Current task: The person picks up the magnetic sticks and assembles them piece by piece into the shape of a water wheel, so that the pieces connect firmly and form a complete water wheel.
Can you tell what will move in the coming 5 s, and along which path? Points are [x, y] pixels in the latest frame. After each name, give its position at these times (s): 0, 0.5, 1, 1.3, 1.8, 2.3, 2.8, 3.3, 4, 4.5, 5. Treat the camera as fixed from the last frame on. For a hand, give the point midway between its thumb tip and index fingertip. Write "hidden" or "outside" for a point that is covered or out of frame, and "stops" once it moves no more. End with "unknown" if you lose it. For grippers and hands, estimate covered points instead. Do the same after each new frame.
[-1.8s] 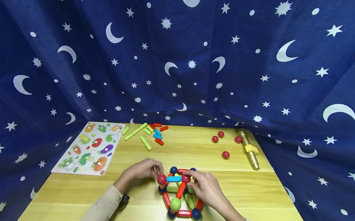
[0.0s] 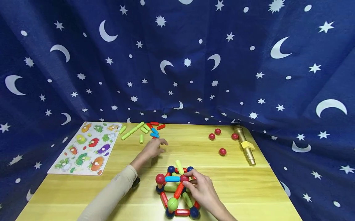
magnetic stick-and-ball wheel: [179, 192] [179, 192] [179, 192] [179, 191] [179, 191] [179, 191] [179, 192] [179, 192] [177, 190] [177, 181] [178, 182]
light green magnetic stick: [180, 167] [180, 167] [180, 167] [180, 167] [180, 167] [180, 167] [180, 167] [180, 167] [175, 169] [169, 168] [170, 170]
light green magnetic stick: [141, 139] [141, 139] [141, 139] [141, 139] [141, 139] [141, 139] [141, 139] [141, 139] [141, 139] [141, 139] [152, 145]
red magnetic stick: [157, 144] [158, 147] [173, 164] [172, 165] [173, 165] [172, 165] [172, 165] [171, 166] [168, 167] [158, 177] [159, 180]
red magnetic ball: [222, 152] [222, 152] [222, 152] [222, 152] [211, 149] [202, 147] [173, 156] [171, 160] [169, 161] [158, 171] [158, 173]
left hand: [170, 150] [159, 147] [177, 168] [177, 170] [177, 170] [177, 171] [176, 171] [176, 170] [173, 171] [162, 182] [152, 140]

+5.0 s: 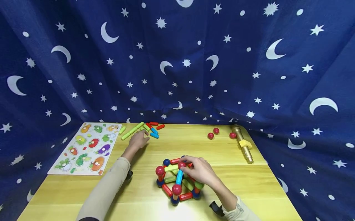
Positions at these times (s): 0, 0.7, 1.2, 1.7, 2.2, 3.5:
light green magnetic stick: [151, 143] [166, 151] [176, 157] stops
blue magnetic stick: [155, 135] [155, 135] [155, 135] [155, 138] [167, 153] [168, 158]
red magnetic ball: [211, 136] [211, 136] [211, 136] [211, 136] [211, 136] [194, 139]
left hand: [152, 140] [169, 150] [177, 156] [157, 138] [171, 157] [172, 163]
right hand: [183, 167] [184, 168] [184, 168] [185, 169] [185, 168] [196, 138]

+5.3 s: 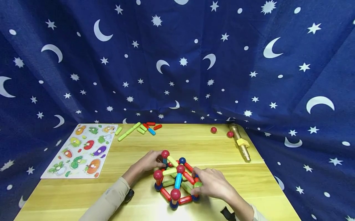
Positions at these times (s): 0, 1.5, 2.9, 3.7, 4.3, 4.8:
magnetic stick-and-ball wheel: [177, 181] [178, 173] stops
red magnetic stick: [159, 182] [166, 186] stops
red magnetic ball: [158, 175] [166, 179] stops
red magnetic ball: [165, 154] [159, 158] stops
light green magnetic stick: [122, 137] [128, 134] [143, 146] [161, 169] stops
light green magnetic stick: [130, 131] [133, 129] [125, 139] stops
light green magnetic stick: [136, 125] [138, 125] [125, 133] stops
left hand: [170, 165] [131, 137] [144, 147] [159, 159] [165, 161] [166, 161]
right hand: [195, 188] [200, 164] stops

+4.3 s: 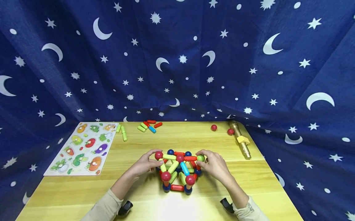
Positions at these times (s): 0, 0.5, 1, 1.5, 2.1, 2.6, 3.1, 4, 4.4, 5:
light green magnetic stick: [125, 137] [125, 137] [125, 137] [128, 139] [126, 135] [124, 133] [132, 133] [181, 179] [180, 178] [175, 179]
light green magnetic stick: [123, 130] [123, 130] [123, 130] [123, 130] [123, 130] [123, 130] [123, 130] [123, 130] [123, 130] [130, 133]
left hand: [165, 158] [166, 159] [167, 157] [138, 140] [126, 137] [127, 140] [135, 133] [184, 181] [183, 181] [136, 131]

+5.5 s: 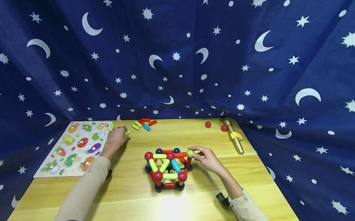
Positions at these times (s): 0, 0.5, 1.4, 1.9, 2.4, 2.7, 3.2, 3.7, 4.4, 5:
red magnetic ball: [158, 176] [158, 176] [158, 176] [158, 176] [158, 176] [158, 176] [158, 176] [156, 175] [155, 176] [156, 183]
light green magnetic stick: [170, 176] [170, 176] [170, 176] [170, 176] [170, 176] [170, 176] [170, 176] [168, 176] [168, 177] [168, 183]
light green magnetic stick: [128, 133] [185, 163] [187, 164] [188, 164] [186, 166] [186, 166] [186, 166] [185, 167] [185, 168] [186, 172]
left hand: [130, 135] [193, 164] [189, 169] [190, 170] [149, 142] [149, 156] [150, 155] [153, 160] [151, 161] [153, 153]
right hand: [194, 154] [195, 154] [194, 155] [195, 159] [195, 156] [193, 156] [192, 160] [190, 157] [188, 160] [187, 152]

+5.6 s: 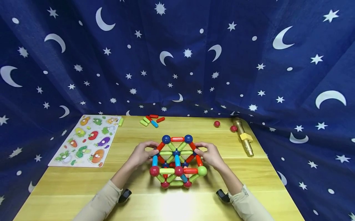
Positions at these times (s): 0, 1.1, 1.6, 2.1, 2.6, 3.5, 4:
light green magnetic stick: [144, 123] [144, 123] [144, 123] [144, 123] [143, 129] [172, 169] [172, 170]
left hand: [162, 150] [162, 151] [162, 151] [148, 131] [144, 130] [175, 171] [161, 152]

